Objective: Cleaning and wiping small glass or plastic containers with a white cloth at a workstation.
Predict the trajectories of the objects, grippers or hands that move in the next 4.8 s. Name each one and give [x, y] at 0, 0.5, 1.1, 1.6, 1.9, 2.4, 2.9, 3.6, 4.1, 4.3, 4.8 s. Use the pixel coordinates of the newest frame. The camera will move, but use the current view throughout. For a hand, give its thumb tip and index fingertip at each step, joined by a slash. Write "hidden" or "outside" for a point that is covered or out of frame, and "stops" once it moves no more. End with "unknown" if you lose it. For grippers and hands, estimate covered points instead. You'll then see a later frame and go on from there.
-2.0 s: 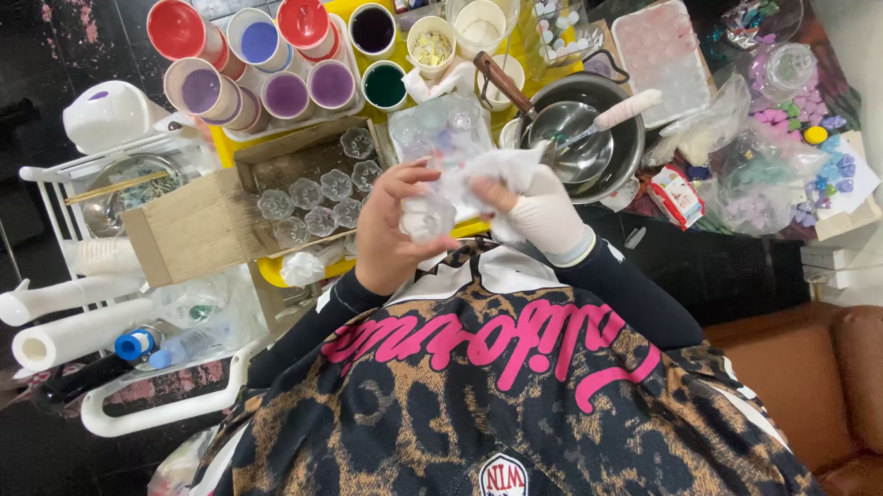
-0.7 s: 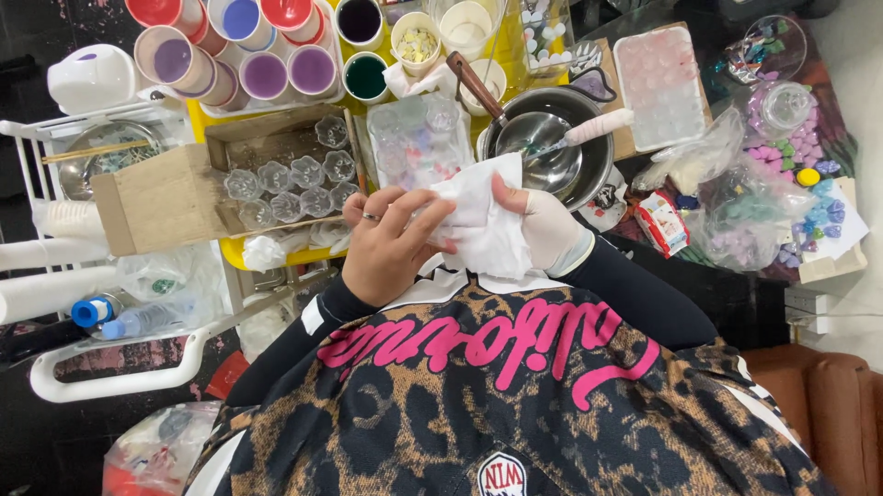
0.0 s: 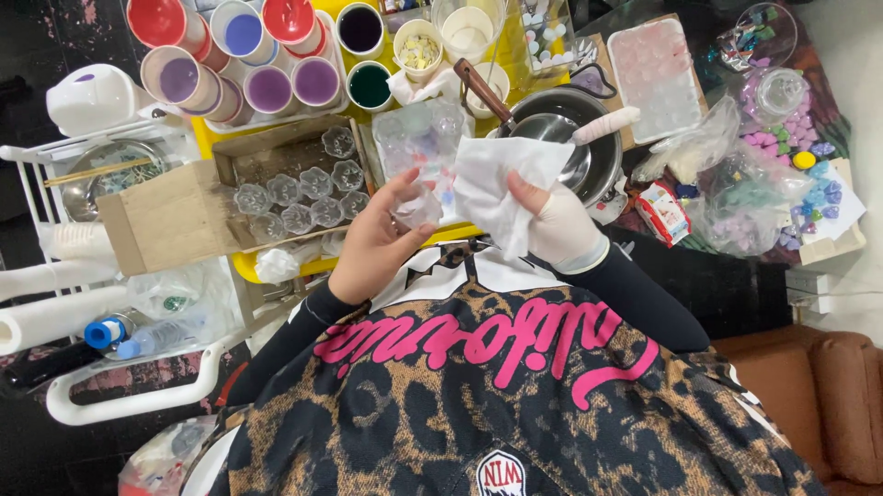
white cloth: [499, 186] [469, 213] [477, 241] [530, 193] [510, 207] [482, 222] [491, 242] [480, 234] [479, 231] [475, 227] [485, 214]
small clear faceted cup: [417, 205] [427, 206] [438, 206] [444, 198] [452, 210] [448, 217] [461, 234] [447, 228] [449, 231] [451, 229] [455, 220]
left hand: [431, 229]/[416, 169] [450, 211]/[450, 160] [438, 215]/[453, 178] [437, 215]/[439, 169] [447, 229]/[452, 181] [457, 241]/[447, 191] [452, 255]/[471, 218] [454, 252]/[468, 207] [455, 250]/[467, 210] [448, 248]/[461, 207] [465, 243]/[467, 195]
right hand: [513, 169]/[471, 156] [455, 210]/[448, 175] [464, 245]/[458, 234] [513, 186]/[505, 182] [492, 207]/[486, 178] [466, 240]/[466, 185] [469, 266]/[456, 210] [475, 229]/[455, 203] [472, 235]/[460, 197] [471, 230]/[460, 208] [492, 206]/[461, 192]

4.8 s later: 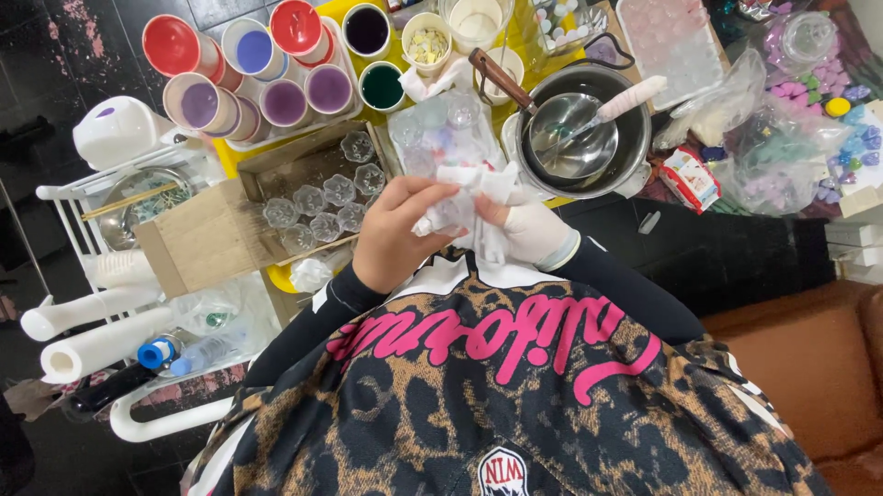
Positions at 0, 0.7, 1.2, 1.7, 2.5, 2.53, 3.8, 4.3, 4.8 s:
white cloth: [477, 204] [485, 198] [511, 182] [491, 188] [493, 207] [495, 205] [463, 211] [472, 207] [479, 189]
small clear faceted cup: [444, 214] [439, 195] [428, 193] [439, 194] [439, 197] [439, 195] [440, 206] [440, 205] [433, 196]
left hand: [458, 235]/[453, 188] [453, 211]/[435, 165] [396, 173]/[451, 177] [425, 196]/[443, 167] [438, 215]/[435, 172] [433, 213]/[435, 171] [442, 229]/[439, 178] [434, 228]/[433, 175] [408, 200]/[436, 164]
right hand: [482, 196]/[452, 184] [471, 187]/[465, 180] [517, 169]/[503, 147] [486, 193]/[477, 181] [480, 210]/[481, 200] [485, 206]/[485, 198] [476, 216]/[476, 202] [487, 184]/[470, 176] [494, 189]/[486, 181]

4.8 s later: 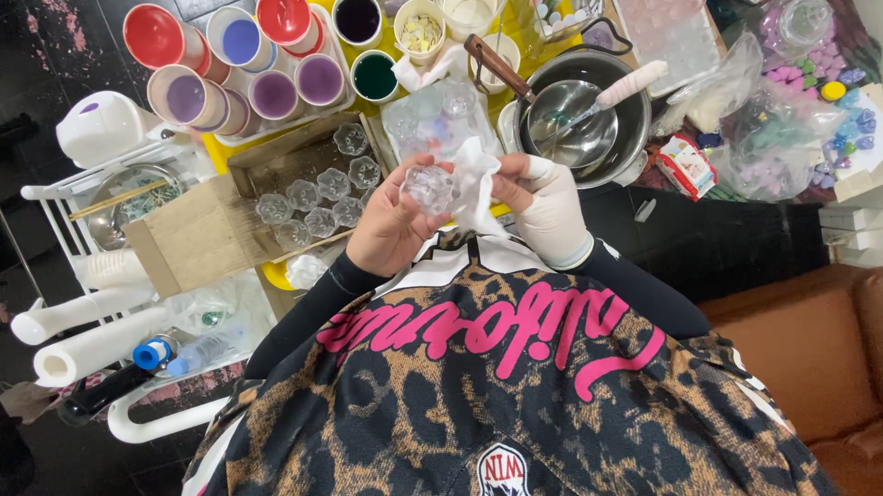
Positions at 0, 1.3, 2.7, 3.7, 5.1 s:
white cloth: [476, 183] [466, 192] [558, 164] [506, 166] [499, 163]
small clear faceted cup: [429, 190] [446, 201] hidden hidden hidden
small clear faceted cup: [350, 138] [350, 138] [350, 138] [350, 143] [452, 195]
left hand: [404, 195]/[432, 158] [467, 227]/[454, 177] [466, 154]/[448, 107] [377, 144]/[332, 116] [466, 217]/[447, 176]
right hand: [490, 183]/[483, 175] [479, 185]/[476, 193] [704, 172]/[556, 119] [554, 170]/[506, 124] [533, 160]/[479, 128]

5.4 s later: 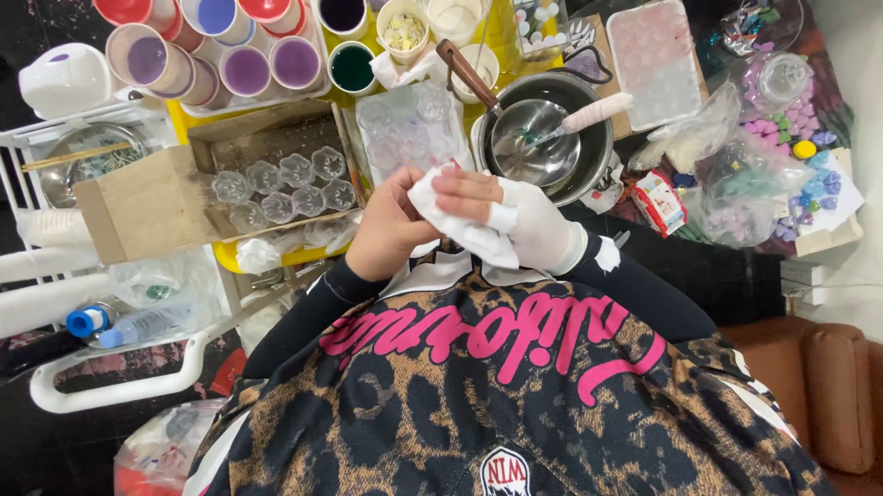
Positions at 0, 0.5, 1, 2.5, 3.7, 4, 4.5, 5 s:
white cloth: [458, 220] [472, 227] [444, 226] [491, 230] [471, 218] [491, 184] [456, 194] [461, 191]
small clear faceted cup: [446, 196] [435, 195] hidden [426, 202] [428, 195] [441, 196] [446, 203] [437, 200]
left hand: [450, 225]/[434, 191] [442, 219]/[423, 190] [435, 233]/[423, 197] [419, 210]/[435, 186] [426, 206]/[432, 168] [437, 221]/[440, 169] [449, 227]/[442, 185] [447, 211]/[430, 170]
right hand: [459, 232]/[439, 203] [463, 227]/[463, 212] [434, 234]/[406, 207] [482, 236]/[472, 213] [481, 232]/[454, 201] [516, 164]/[480, 152] [449, 239]/[444, 167] [446, 225]/[451, 182]

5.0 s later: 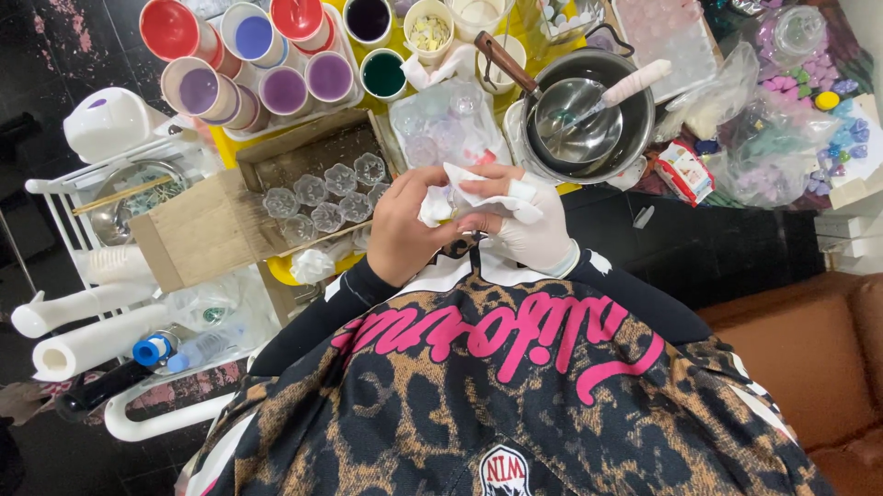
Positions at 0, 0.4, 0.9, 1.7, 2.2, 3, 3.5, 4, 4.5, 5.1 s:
white cloth: [476, 196] [505, 201] [497, 212] [479, 212] [482, 214] [477, 216] [551, 204] [596, 196] [596, 200] [522, 188]
small clear faceted cup: [453, 207] [474, 211] [480, 212] [445, 211] [476, 219] [463, 222] [438, 190] hidden hidden hidden
left hand: [464, 217]/[444, 177] [477, 230]/[471, 188] [470, 231]/[471, 201] [467, 231]/[426, 182] [481, 247]/[479, 190] [483, 242]/[475, 194] [453, 206]/[444, 169] [507, 171]/[509, 133] [504, 162]/[508, 117] [388, 180]/[355, 152]
right hand: [464, 231]/[465, 188] [502, 208]/[468, 174] [487, 232]/[463, 184] [479, 219]/[468, 180] [514, 236]/[474, 172] [479, 217]/[486, 205] [548, 184]/[538, 194] [609, 191]/[600, 160] [611, 195]/[598, 169] [527, 181]/[507, 161]

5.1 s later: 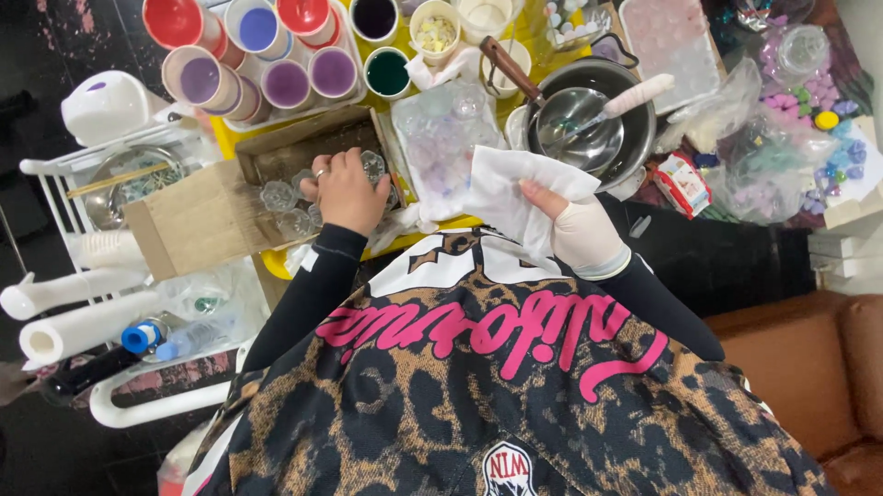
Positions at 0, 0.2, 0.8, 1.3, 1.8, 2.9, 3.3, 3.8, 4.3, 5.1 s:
white cloth: [521, 193] [512, 195] [510, 193] [516, 194] [521, 191] [472, 199] [497, 185] [475, 194] [489, 194] [491, 164]
small clear faceted cup: [370, 167] [369, 166] [434, 192] [442, 196] [460, 193] [445, 202] [449, 204] [450, 195] [462, 186] [450, 187]
left hand: [388, 180]/[356, 151] [384, 179]/[355, 156] [418, 206]/[427, 165] [425, 210]/[441, 169] [462, 217]/[458, 176] [465, 222]/[429, 144] [461, 232]/[436, 150] [458, 215]/[432, 157] [453, 217]/[432, 147] [463, 210]/[441, 160]
right hand: [527, 187]/[508, 166] [518, 191]/[502, 172] [514, 188]/[486, 163] [519, 190]/[493, 156] [525, 188]/[503, 157] [462, 224]/[456, 162] [529, 173]/[483, 152] [457, 225]/[467, 165] [479, 206]/[471, 159] [494, 167]/[490, 123]

